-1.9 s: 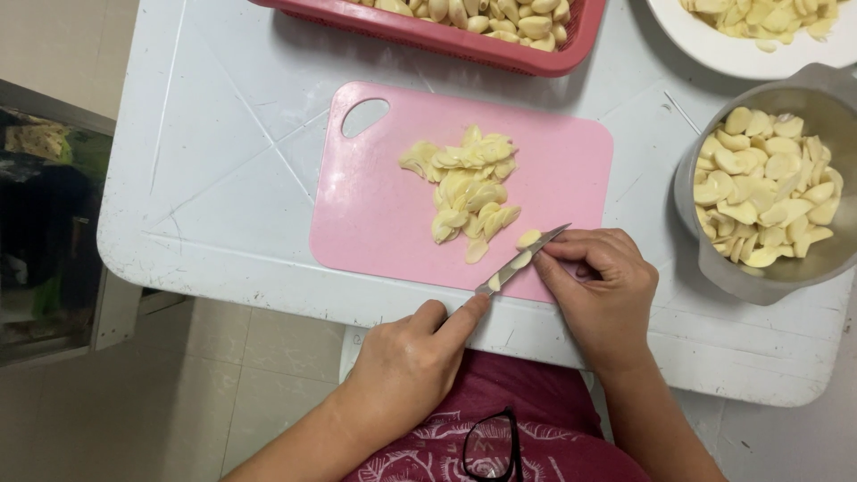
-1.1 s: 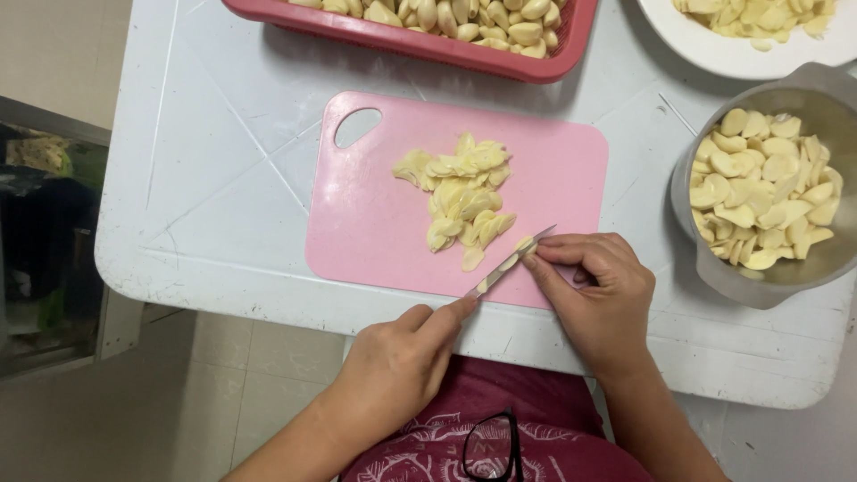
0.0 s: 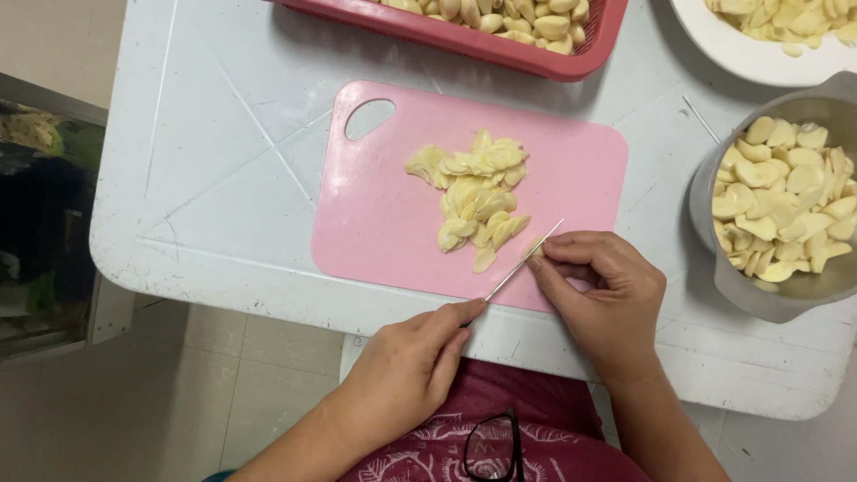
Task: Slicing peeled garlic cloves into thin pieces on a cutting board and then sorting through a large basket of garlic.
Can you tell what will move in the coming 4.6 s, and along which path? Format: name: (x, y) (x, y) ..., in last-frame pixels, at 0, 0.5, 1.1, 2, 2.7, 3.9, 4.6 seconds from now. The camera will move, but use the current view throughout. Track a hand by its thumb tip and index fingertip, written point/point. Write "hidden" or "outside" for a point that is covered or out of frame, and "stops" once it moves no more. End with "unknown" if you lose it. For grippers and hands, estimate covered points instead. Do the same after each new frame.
small paring knife: (505, 281) (519, 264) (497, 280) (507, 285) (502, 289) (504, 278) (504, 281)
left hand: (464, 338)/(481, 306) (481, 321)/(497, 288) (465, 332)/(479, 300) (458, 348)/(481, 305) (451, 352)/(476, 312) (466, 337)/(482, 302) (461, 340)/(477, 303)

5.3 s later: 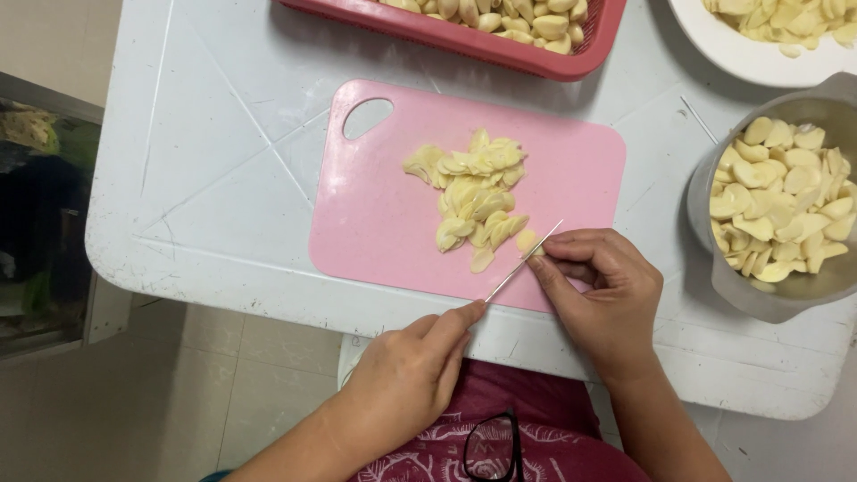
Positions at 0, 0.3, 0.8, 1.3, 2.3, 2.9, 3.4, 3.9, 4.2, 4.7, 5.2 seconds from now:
small paring knife: (505, 281) (505, 281) (509, 275) (503, 278) (510, 279) (521, 264) (504, 275) (507, 284) (512, 278) (525, 262) (503, 276)
left hand: (463, 342)/(481, 305) (464, 341)/(482, 303) (470, 335)/(487, 295) (463, 336)/(479, 300) (468, 338)/(486, 300) (477, 323)/(500, 285) (464, 337)/(481, 300) (462, 346)/(482, 306) (467, 341)/(488, 300) (480, 323)/(501, 282) (464, 335)/(481, 299)

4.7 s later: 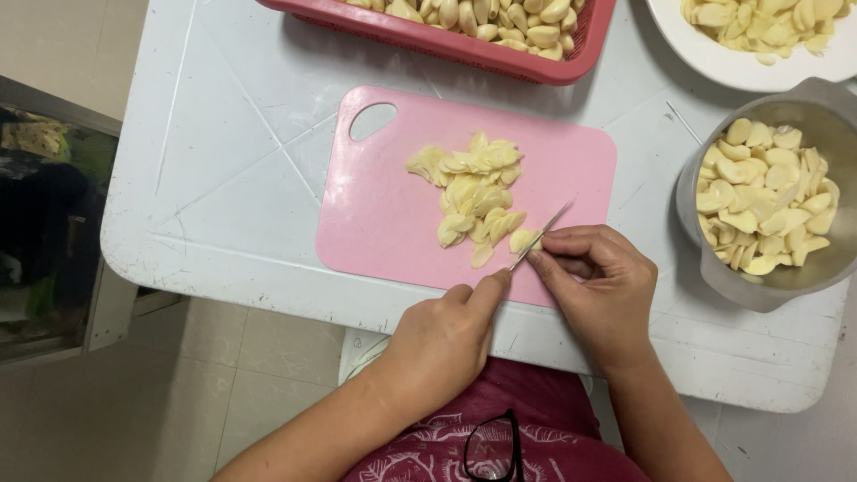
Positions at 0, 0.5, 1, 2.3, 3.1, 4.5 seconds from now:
small paring knife: (524, 256) (503, 269) (507, 281) (504, 273) (508, 279) (499, 267)
left hand: (481, 316)/(501, 275) (466, 325)/(482, 291) (462, 340)/(483, 301) (457, 337)/(481, 293) (463, 342)/(485, 298) (446, 326)/(470, 286)

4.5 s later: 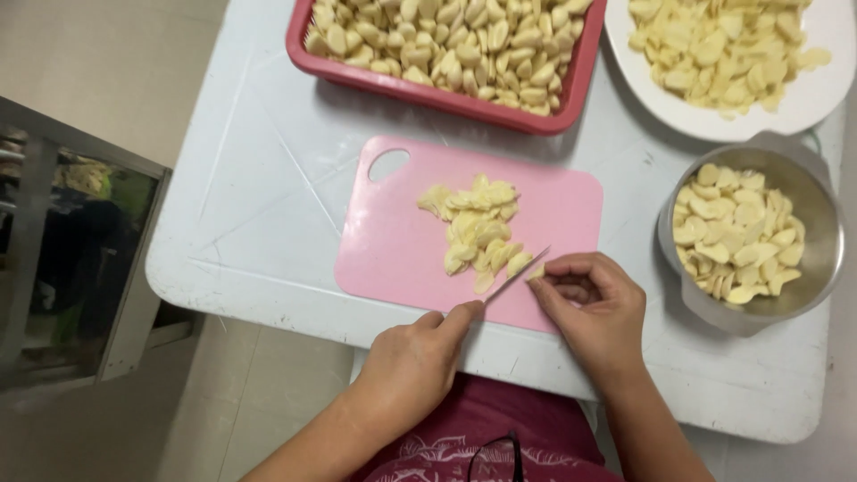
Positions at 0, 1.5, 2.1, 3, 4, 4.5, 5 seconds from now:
small paring knife: (499, 289) (464, 261) (459, 259) (497, 296) (509, 293) stops
peeled garlic clove: hidden (528, 38) (576, 102) (529, 273) stops
left hand: (451, 344)/(473, 306) (431, 299)/(450, 275) (430, 298)/(447, 271) (467, 338)/(481, 309) (473, 345)/(488, 310) (473, 348)/(488, 311) (469, 351)/(489, 309)
right hand: (533, 281)/(546, 270) (526, 49)/outside (583, 112)/(582, 81) (529, 282)/(537, 273) stops

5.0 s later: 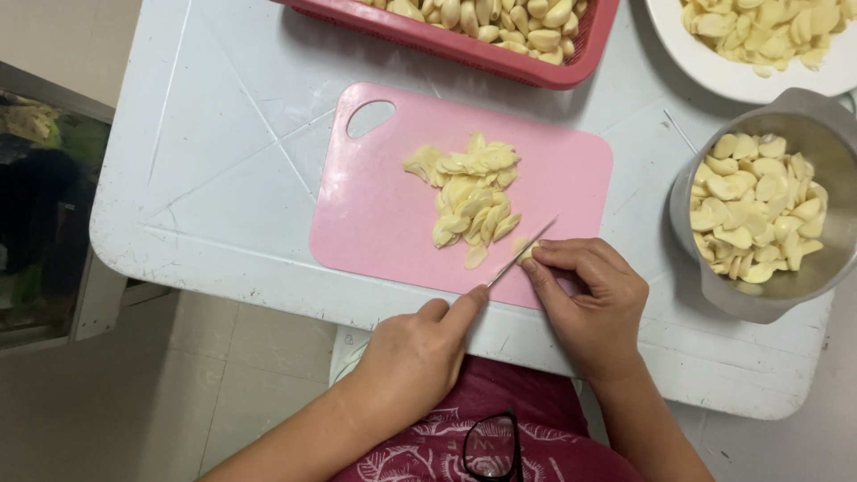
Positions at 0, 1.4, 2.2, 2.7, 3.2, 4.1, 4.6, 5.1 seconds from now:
small paring knife: (503, 270) (509, 269) (505, 275) (502, 279) (512, 267) (502, 280) (507, 273) (522, 260)
left hand: (456, 332)/(480, 288) (462, 330)/(486, 283) (453, 335)/(481, 290) (451, 342)/(478, 295) (463, 324)/(491, 281) (450, 343)/(477, 296) (456, 335)/(484, 289) (460, 325)/(499, 273)

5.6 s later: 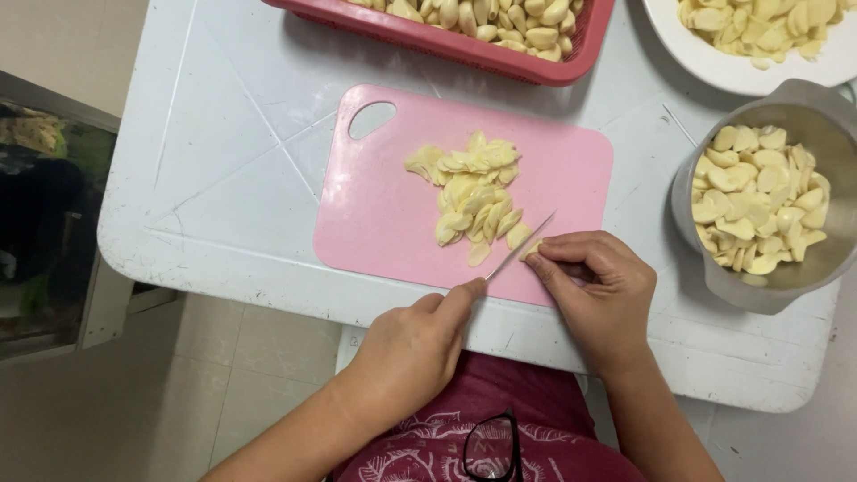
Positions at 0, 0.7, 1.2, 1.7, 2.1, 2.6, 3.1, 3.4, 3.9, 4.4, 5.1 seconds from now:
left hand: (458, 324)/(478, 284) (462, 334)/(488, 288) (469, 327)/(495, 280) (456, 337)/(484, 290) (460, 324)/(475, 291) (451, 347)/(477, 301) (457, 340)/(485, 292) (455, 333)/(493, 285) (456, 335)/(478, 293) (455, 344)/(479, 297) (462, 342)/(485, 296)

